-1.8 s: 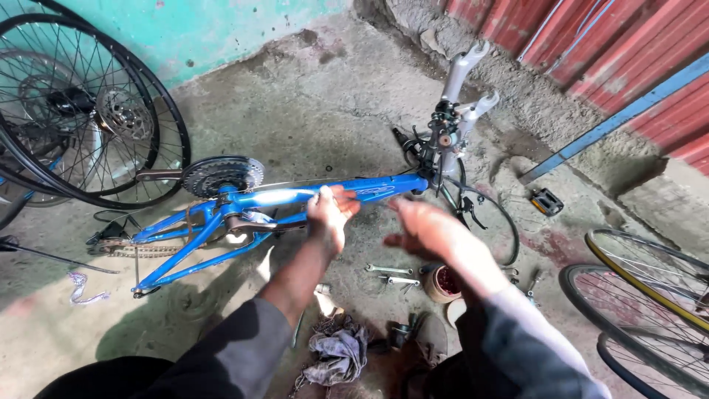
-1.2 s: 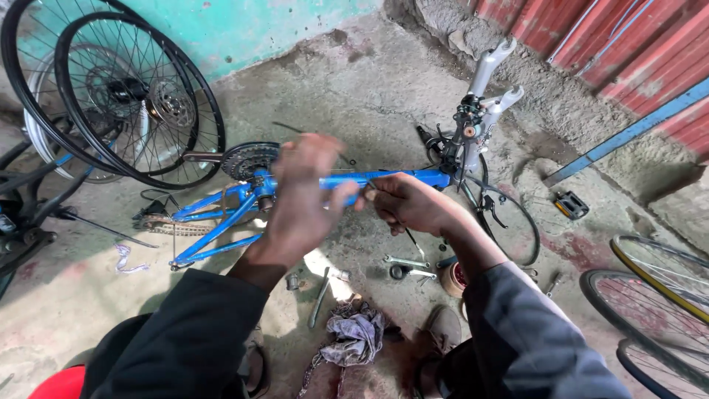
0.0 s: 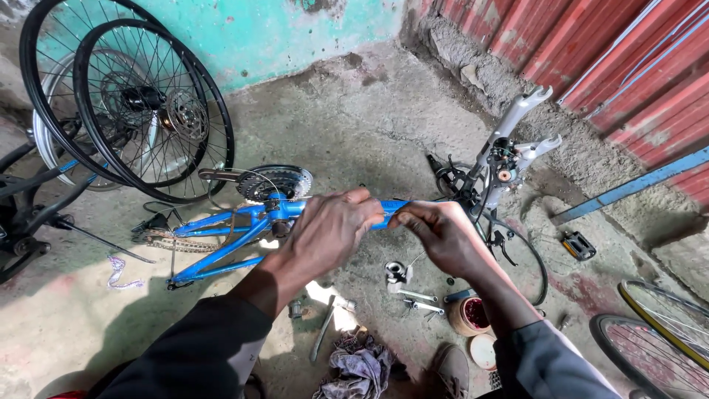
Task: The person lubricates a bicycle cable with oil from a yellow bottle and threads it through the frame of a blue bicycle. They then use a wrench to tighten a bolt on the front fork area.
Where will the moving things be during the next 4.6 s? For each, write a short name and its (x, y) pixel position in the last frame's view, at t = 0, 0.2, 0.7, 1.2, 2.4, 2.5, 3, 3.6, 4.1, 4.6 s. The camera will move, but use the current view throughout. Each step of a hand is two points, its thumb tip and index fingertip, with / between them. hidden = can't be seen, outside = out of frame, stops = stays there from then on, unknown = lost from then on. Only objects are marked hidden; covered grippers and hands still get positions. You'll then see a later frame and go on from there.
bicycle cable with black housing: (388, 204) (369, 186) (375, 164) (450, 214) (307, 128) (329, 136) (357, 138) (423, 148) (293, 173) (396, 180)
left hand: (382, 216)/(375, 220) (355, 191)/(347, 195) (344, 179)/(338, 181) (440, 239)/(421, 241) (299, 139)/(295, 142) (302, 158)/(297, 169) (334, 151)/(325, 175) (413, 168)/(400, 181) (282, 175)/(275, 178) (397, 181)/(393, 189)
right hand: (401, 217)/(396, 232) (448, 194)/(437, 203) (585, 159)/(565, 156) (629, 181)/(530, 171) (464, 223)/(458, 233) (475, 210)/(468, 218) (625, 194)/(592, 197) (548, 181)/(519, 190) (499, 212)/(491, 222) (515, 169)/(486, 168)

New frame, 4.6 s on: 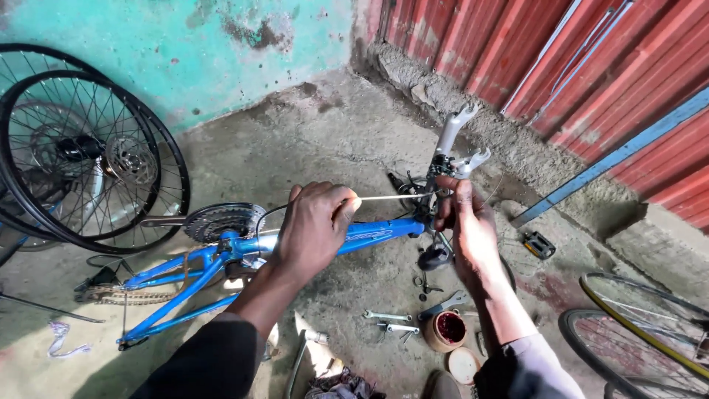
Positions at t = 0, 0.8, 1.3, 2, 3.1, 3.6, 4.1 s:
bicycle cable with black housing: (360, 198) (320, 194) (351, 200) (368, 200) (411, 97) (399, 155) (372, 181)
left hand: (354, 202)/(351, 210) (321, 209)/(311, 207) (376, 201)/(368, 207) (304, 219)/(298, 239) (389, 278)/(382, 276) (366, 311)/(362, 288) (256, 187)/(287, 187)
right hand: (463, 179)/(439, 180) (431, 210)/(418, 218) (383, 227)/(384, 244) (433, 199)/(427, 201) (472, 172)/(450, 172) (493, 173)/(475, 177) (458, 195)/(449, 214)

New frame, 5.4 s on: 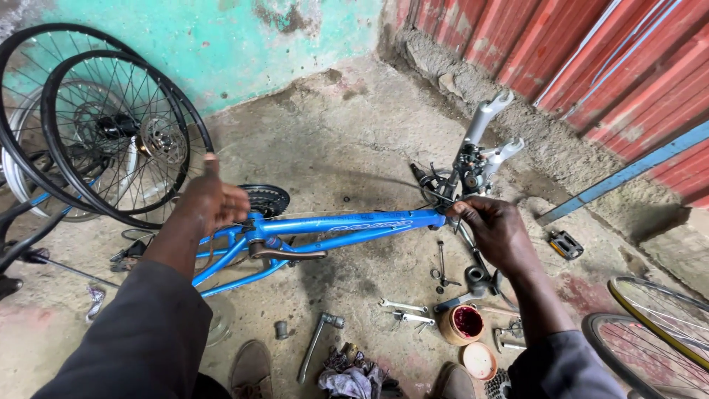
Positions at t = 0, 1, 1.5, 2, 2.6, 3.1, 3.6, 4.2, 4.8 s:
bicycle cable with black housing: (404, 209) (393, 159) (381, 162) (395, 190) (329, 157) (363, 175) (394, 210) (398, 211) (352, 231)
left hand: (203, 156)/(244, 195) (348, 147)/(346, 160) (301, 147)/(306, 163) (387, 191)/(397, 196) (370, 162)/(369, 166) (372, 180)/(389, 180) (391, 204)/(407, 205) (400, 205)/(395, 213) (438, 200)/(429, 220)
right hand: (456, 206)/(451, 223) (447, 227)/(443, 230) (447, 209)/(442, 215) (462, 214)/(457, 200) (702, 198)/(684, 202) (502, 207)/(500, 193) (426, 209)/(419, 209) (437, 205)/(432, 214) (475, 192)/(471, 199)

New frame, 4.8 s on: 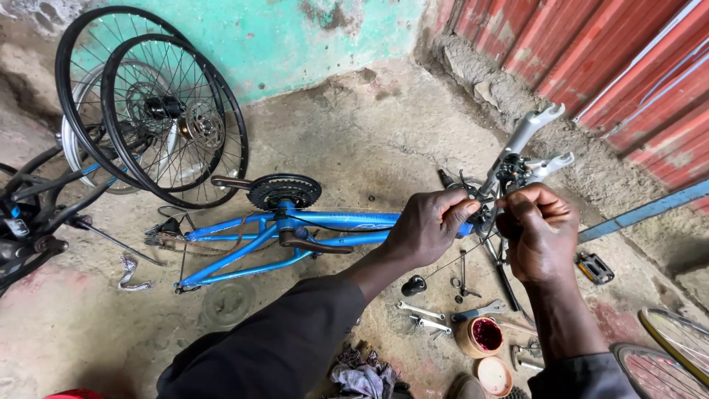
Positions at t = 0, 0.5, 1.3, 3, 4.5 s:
bicycle cable with black housing: (382, 227) (406, 208) (372, 211) hidden (380, 257)
left hand: (473, 202)/(462, 221) (408, 215)/(399, 214) (222, 144)/(223, 134) unknown
right hand: (510, 197)/(506, 204) (511, 200)/(502, 208) (474, 213)/(477, 202) outside (433, 253)/(425, 234)

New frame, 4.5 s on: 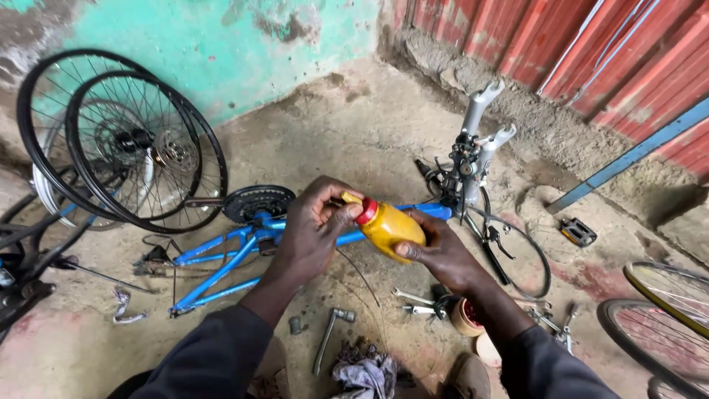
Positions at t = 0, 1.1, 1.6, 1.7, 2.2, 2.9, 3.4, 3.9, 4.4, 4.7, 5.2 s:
bicycle cable with black housing: (349, 260) (349, 260) (349, 260) (348, 251) (361, 206) (313, 159) (329, 150) (313, 141) (269, 152) (239, 169) (315, 209)
yellow oil bottle with red cap: (389, 229) (397, 206) (437, 166) (448, 165) (481, 158) (450, 155) (430, 159) (459, 167) (414, 214) (437, 213) (429, 211)
left hand: (359, 204)/(361, 192) (338, 195)/(344, 232) (369, 295)/(356, 283) (385, 277)/(377, 272) (376, 187)/(377, 185) (334, 159)/(329, 137) (358, 164)/(341, 134) (357, 161)/(358, 145) (356, 160)/(359, 151) (352, 165)/(356, 161) (384, 170)/(389, 187)
right hand: (394, 247)/(389, 228) (389, 237)/(419, 192) (411, 193)/(451, 165) (422, 189)/(461, 164) (469, 171)/(491, 151) (471, 153)/(453, 156) (441, 163)/(448, 157) (496, 154)/(455, 154) (440, 183)/(398, 189) (466, 186)/(424, 184) (458, 180)/(418, 189)

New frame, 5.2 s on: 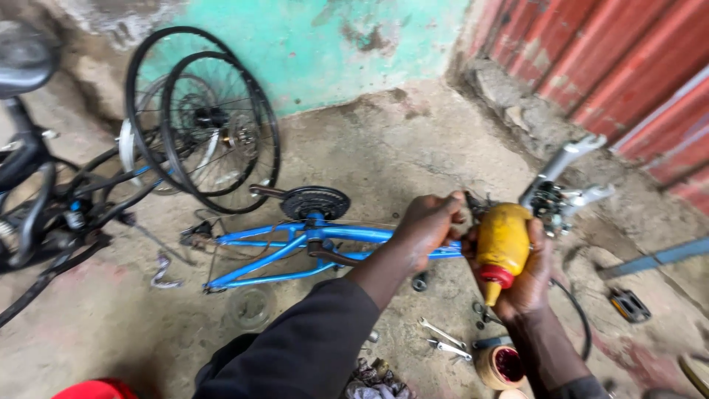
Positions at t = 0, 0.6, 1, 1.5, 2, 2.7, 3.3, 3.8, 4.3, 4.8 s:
bicycle cable with black housing: (438, 211) (438, 163) (451, 171) (453, 178) (449, 171) (444, 173) (449, 165) (445, 160) (441, 162) (439, 160)
yellow oil bottle with red cap: (502, 244) (502, 247) (539, 213) (535, 206) (528, 210) (542, 203) (528, 206) stops
left hand: (460, 193)/(459, 212) (456, 198)/(458, 203) (448, 206)/(449, 211) (447, 214)/(447, 218) (446, 213)/(448, 217) (447, 212)/(448, 215) (442, 211)/(446, 217) (439, 213)/(444, 220) stops
right hand: (543, 219)/(493, 220) (535, 223)/(488, 217) (555, 198)/(552, 194) (521, 197)/(567, 181) (579, 192)/(536, 195) (538, 188)/(576, 182) (506, 199)/(565, 178) (510, 202)/(564, 180) stops

